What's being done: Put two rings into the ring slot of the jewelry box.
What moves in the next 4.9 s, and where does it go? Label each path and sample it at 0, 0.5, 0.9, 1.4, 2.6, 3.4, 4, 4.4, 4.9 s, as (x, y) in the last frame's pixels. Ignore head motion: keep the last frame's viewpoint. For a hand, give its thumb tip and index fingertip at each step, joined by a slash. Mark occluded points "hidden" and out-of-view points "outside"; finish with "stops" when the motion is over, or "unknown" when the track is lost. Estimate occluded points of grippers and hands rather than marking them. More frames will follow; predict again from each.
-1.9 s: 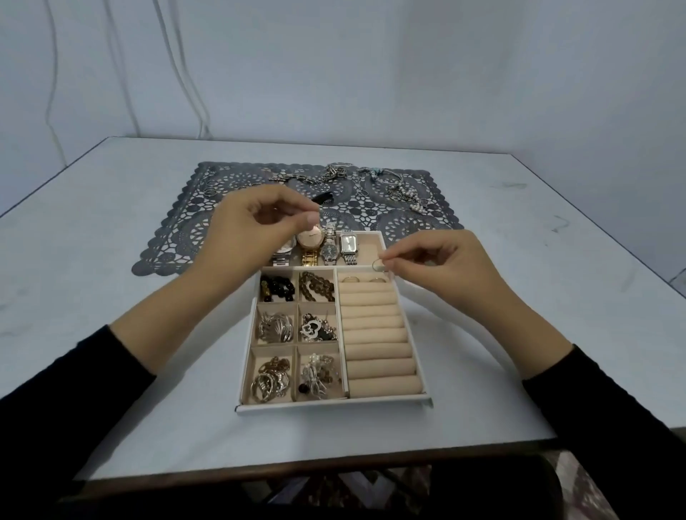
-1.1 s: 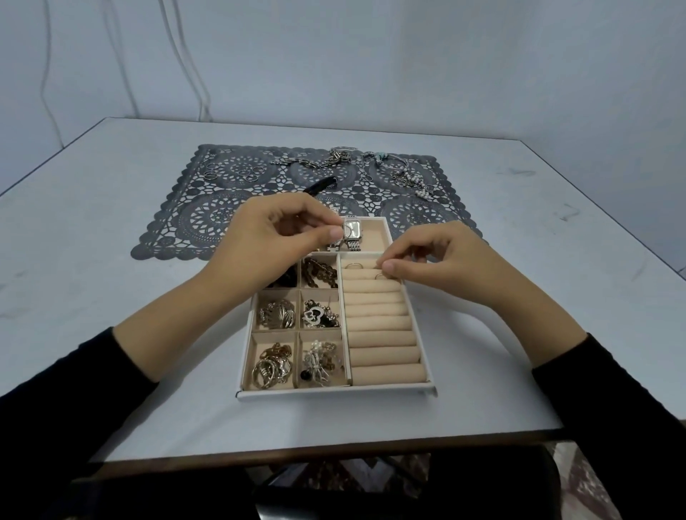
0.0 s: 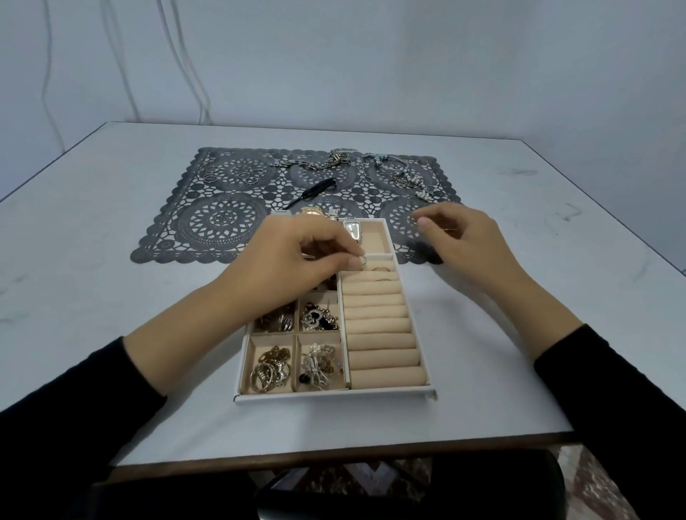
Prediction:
thin metal ring: (361, 261) (365, 276) (363, 277) (362, 278) (355, 280) stops
left hand: (359, 260)/(360, 250) (362, 274)/(368, 271) (361, 272)/(370, 270) (365, 272)/(367, 264) (248, 184)/(250, 175) (266, 176)/(267, 175) (281, 181)/(284, 178) (283, 186)/(282, 183) (282, 189)/(281, 182)
right hand: (423, 218)/(415, 215) (415, 237)/(414, 220) (415, 236)/(414, 223) (417, 234)/(415, 219) (408, 182)/(410, 184) (399, 180)/(397, 181) (393, 183)/(391, 184) (395, 182)/(397, 188) (402, 172)/(401, 178)

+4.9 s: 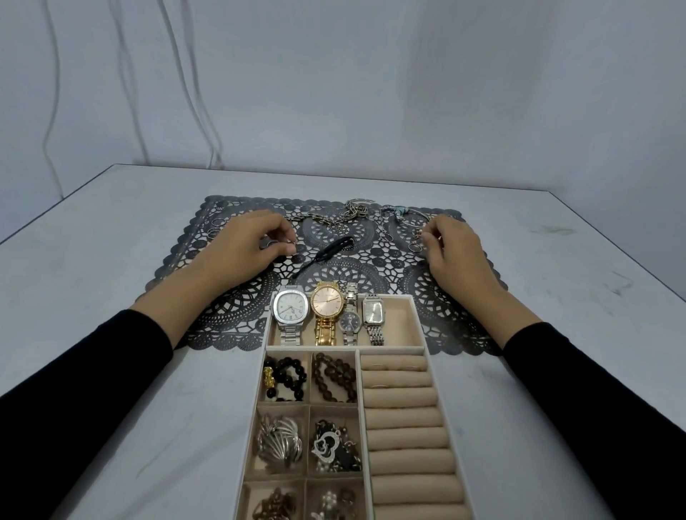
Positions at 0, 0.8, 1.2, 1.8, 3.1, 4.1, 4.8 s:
thin metal ring: (419, 233) (432, 266) (416, 351) (423, 390) (417, 401) stops
thin metal ring: hidden (295, 238) (353, 317) (367, 344) (375, 352) (388, 393) (386, 394)
left hand: (293, 250)/(292, 242) (294, 249)/(289, 234) (349, 340)/(346, 323) (365, 366)/(364, 346) (371, 373)/(370, 352) (394, 409)/(398, 399) (394, 404)/(395, 391)
right hand: (428, 233)/(426, 240) (435, 272)/(431, 269) (430, 353)/(424, 346) (432, 389)/(425, 385) (420, 404)/(416, 391) (451, 331)/(452, 308) (449, 331)/(451, 304)

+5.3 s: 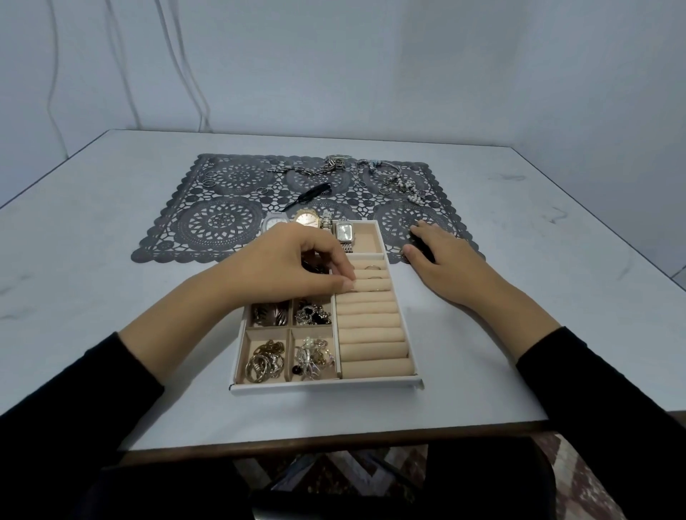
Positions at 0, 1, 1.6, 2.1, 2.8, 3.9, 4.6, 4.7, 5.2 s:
thin metal ring: hidden hidden hidden hidden (386, 184) (372, 246) (376, 298) stops
thin metal ring: hidden hidden hidden hidden hidden (322, 235) (341, 258) stops
left hand: (355, 284)/(355, 275) (253, 186)/(257, 178) (268, 188)/(265, 185) (268, 191)/(267, 187) (263, 186)/(270, 178) (319, 228)/(317, 221) (337, 254)/(335, 245) stops
right hand: (405, 246)/(411, 225) (384, 207)/(388, 192) (382, 185)/(385, 186) (383, 187)/(386, 188) (396, 185)/(386, 182) (379, 248)/(377, 238) (381, 294)/(376, 289) (380, 297)/(375, 292) (377, 293)/(375, 285)

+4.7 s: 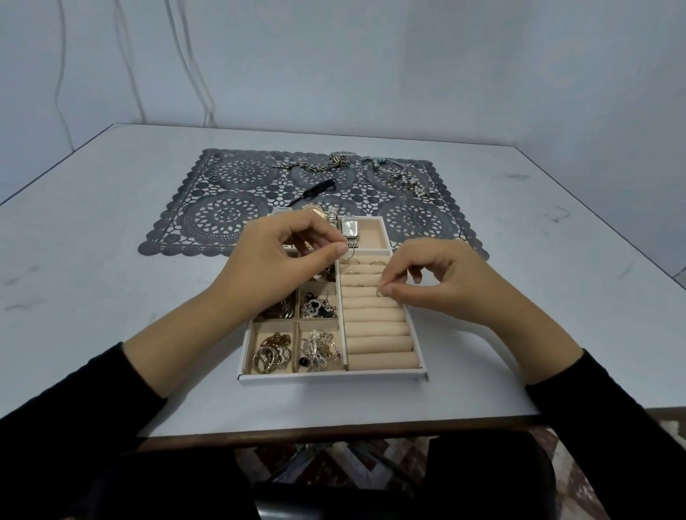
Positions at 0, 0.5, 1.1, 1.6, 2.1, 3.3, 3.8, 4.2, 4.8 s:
thin metal ring: (348, 253) (349, 255) (350, 256) (352, 264) (359, 292) stops
left hand: (344, 248)/(343, 239) (347, 251)/(345, 244) (348, 253)/(345, 245) (351, 260)/(351, 253) (359, 286)/(359, 280) (358, 290)/(362, 282) (362, 291)/(360, 279) (343, 244)/(341, 236) (248, 185)/(247, 174)
right hand: (386, 291)/(381, 286) (383, 287)/(381, 279) (387, 290)/(380, 281) (399, 243)/(390, 238) (407, 241)/(407, 219) (410, 241)/(409, 234) (410, 240)/(409, 235) (411, 235)/(405, 221) (374, 197)/(374, 185)

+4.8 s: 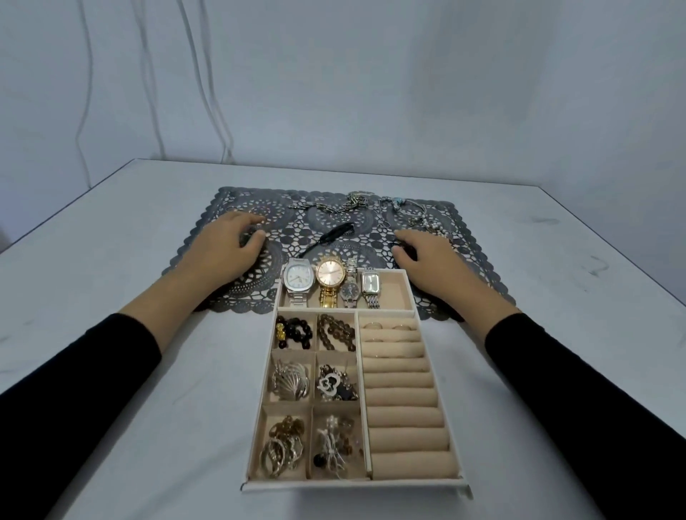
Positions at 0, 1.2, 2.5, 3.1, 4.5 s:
thin metal ring: hidden hidden (414, 248) (416, 352) (417, 385)
thin metal ring: hidden hidden (312, 247) (350, 318) (364, 322)
left hand: (262, 230)/(262, 217) (300, 223)/(302, 215) (309, 252)/(303, 247) (349, 323)/(343, 313) (358, 330)/(351, 321)
right hand: (395, 245)/(394, 230) (383, 221)/(388, 223) (420, 254)/(419, 243) (425, 347)/(420, 340) (419, 377)/(412, 370)

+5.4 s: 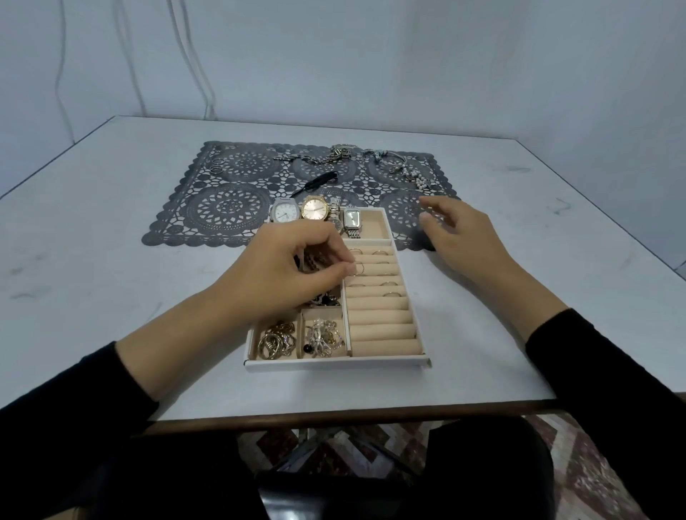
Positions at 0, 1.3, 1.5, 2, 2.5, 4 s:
thin metal ring: (357, 269) (364, 292) (364, 293) (359, 297) stops
left hand: (352, 266)/(349, 261) (366, 286)/(368, 280) (366, 288)/(366, 280) (345, 245)/(345, 239) (244, 186)/(245, 176) (261, 166)/(263, 159)
right hand: (424, 213)/(419, 199) (415, 225)/(418, 221) (415, 225)/(419, 223) (415, 224)/(415, 217) (409, 205)/(414, 198) (425, 177)/(422, 175)

